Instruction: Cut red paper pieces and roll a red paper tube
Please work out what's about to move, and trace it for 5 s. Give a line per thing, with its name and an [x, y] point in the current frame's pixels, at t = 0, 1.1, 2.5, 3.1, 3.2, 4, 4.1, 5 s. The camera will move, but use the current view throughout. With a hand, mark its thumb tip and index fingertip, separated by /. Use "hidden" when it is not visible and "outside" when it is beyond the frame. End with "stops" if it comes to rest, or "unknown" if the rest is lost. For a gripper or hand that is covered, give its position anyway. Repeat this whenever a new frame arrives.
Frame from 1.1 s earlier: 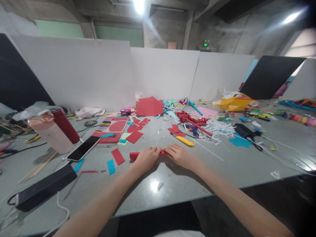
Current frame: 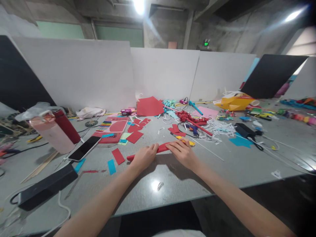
red paper tube: [155, 150] [154, 148] [156, 149] [157, 148] [157, 148] [160, 148] [160, 148] [127, 131]
left hand: [152, 152]/[156, 150] [151, 151]/[153, 149] [158, 149]/[159, 150] [154, 146]/[153, 150] [154, 146]/[152, 151] [162, 155]/[157, 152] [161, 154]/[158, 152] [130, 130]/[135, 138]
right hand: [172, 150]/[165, 147] [174, 144]/[170, 138] [175, 142]/[175, 144] [175, 141]/[177, 144] [177, 140]/[178, 143] [177, 138]/[181, 141] [177, 138]/[181, 141] [180, 136]/[176, 140]

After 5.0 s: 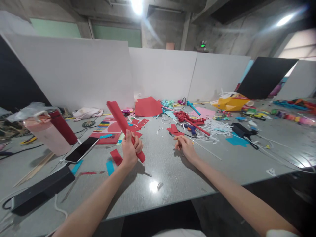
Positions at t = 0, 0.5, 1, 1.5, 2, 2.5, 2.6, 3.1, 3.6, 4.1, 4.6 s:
red paper tube: [126, 131] [123, 135] [130, 140] [119, 131] [154, 148] [154, 147] [154, 147] [152, 146] [151, 148] [148, 151] [144, 155]
thin white stick: [145, 167] [149, 176] [154, 174] [166, 152] [169, 152] stops
left hand: [129, 130]/[134, 138] [123, 129]/[128, 137] [133, 132]/[134, 142] [127, 131]/[127, 141] [149, 151]/[149, 150] [147, 150]/[148, 149] [147, 150]/[148, 149] [146, 148]/[147, 148] [153, 152]/[148, 150] [154, 153]/[155, 152] [151, 155]/[151, 158]
right hand: [178, 136]/[175, 140] [171, 148]/[168, 148] [162, 186]/[155, 181] [170, 156]/[171, 159] [178, 145]/[175, 144] [182, 146]/[182, 142] [183, 145]/[181, 142] [178, 142]/[178, 143] [175, 142]/[174, 147] [171, 147]/[170, 151] [169, 153]/[167, 158]

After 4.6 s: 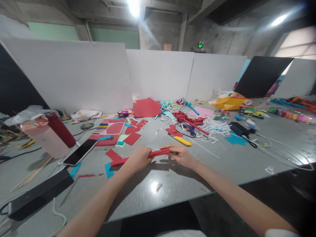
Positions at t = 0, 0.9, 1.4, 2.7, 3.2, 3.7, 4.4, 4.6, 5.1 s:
red paper tube: [143, 157] [140, 151] [145, 160] [144, 143] [148, 151] [147, 147] [140, 141] [141, 143] [148, 152]
left hand: [150, 156]/[150, 159] [147, 147]/[147, 148] [168, 140]/[164, 148] [160, 141]/[158, 138] [168, 133]/[166, 146] [169, 144]/[167, 147] [160, 136]/[158, 136] [164, 137]/[160, 137] [171, 132]/[170, 146]
right hand: [167, 153]/[166, 159] [165, 150]/[161, 147] [164, 136]/[163, 140] [165, 134]/[162, 137] [166, 139]/[166, 143] [166, 138]/[166, 142] [166, 133]/[165, 137] [166, 133]/[165, 139] [168, 136]/[169, 142]

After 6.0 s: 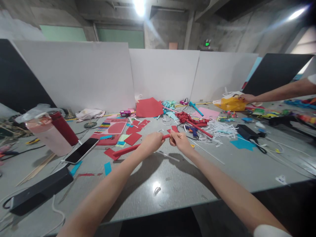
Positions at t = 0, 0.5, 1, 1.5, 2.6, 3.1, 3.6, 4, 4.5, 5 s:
red paper tube: [142, 145] [142, 146] [145, 149] [140, 142] [151, 131] [142, 129] [142, 129] [137, 128] [140, 130] [135, 126]
left hand: [163, 139]/[161, 141] [163, 141]/[160, 144] [168, 151]/[158, 146] [164, 130]/[154, 132] [157, 123]/[151, 132] [142, 121]/[138, 128] [141, 122]/[137, 128] [135, 119]/[134, 128] [141, 123]/[136, 129] [135, 117]/[133, 127]
right hand: [171, 131]/[174, 146] [170, 131]/[171, 142] [169, 133]/[173, 147] [167, 137]/[163, 144] [159, 142]/[162, 151] [168, 142]/[166, 142] [166, 146]/[162, 139] [163, 139]/[161, 143] [164, 146]/[160, 145] [165, 146]/[160, 143]

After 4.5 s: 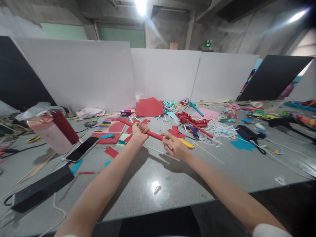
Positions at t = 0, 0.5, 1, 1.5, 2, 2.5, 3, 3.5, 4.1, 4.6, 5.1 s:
red paper tube: [141, 130] [136, 125] [140, 129] [141, 129] [128, 122] [135, 125] [148, 132] [148, 132] [154, 138] [155, 136] [153, 131]
left hand: [142, 122]/[137, 128] [136, 116]/[134, 126] [140, 121]/[137, 129] [142, 120]/[138, 128] [130, 116]/[127, 123] [139, 118]/[134, 125] [154, 124]/[148, 133] [151, 121]/[145, 130] [160, 125]/[151, 132] [162, 140]/[156, 140] [157, 131]/[154, 135]
right hand: [165, 145]/[161, 145] [166, 145]/[160, 142] [164, 139]/[161, 142] [167, 143]/[163, 145] [171, 141]/[164, 133] [155, 152]/[155, 132] [158, 148]/[160, 148] [160, 142]/[162, 150] [161, 140]/[162, 150] [182, 127]/[186, 127] [178, 127]/[179, 126]

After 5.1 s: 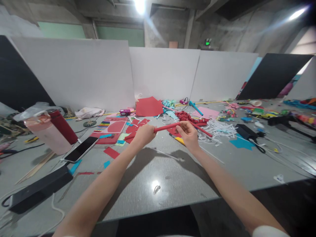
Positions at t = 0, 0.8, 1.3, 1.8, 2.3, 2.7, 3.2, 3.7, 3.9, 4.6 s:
red paper tube: [152, 130] [156, 139] [146, 144] [141, 142] [150, 148] [143, 141] [140, 139] [142, 142] [139, 142] [139, 145]
left hand: [156, 131]/[153, 135] [165, 144]/[156, 143] [170, 138]/[165, 143] [163, 136]/[161, 136] [169, 147]/[161, 146] [166, 138]/[163, 141] [163, 135]/[162, 132] [162, 139]/[161, 140] [160, 140]/[157, 144] [163, 147]/[155, 145]
right hand: [178, 127]/[179, 125] [180, 127]/[179, 129] [170, 135]/[168, 137] [170, 129]/[165, 137] [174, 133]/[165, 139] [174, 130]/[169, 140] [171, 129]/[166, 136] [169, 131]/[164, 138] [174, 128]/[167, 134] [171, 142]/[163, 141]

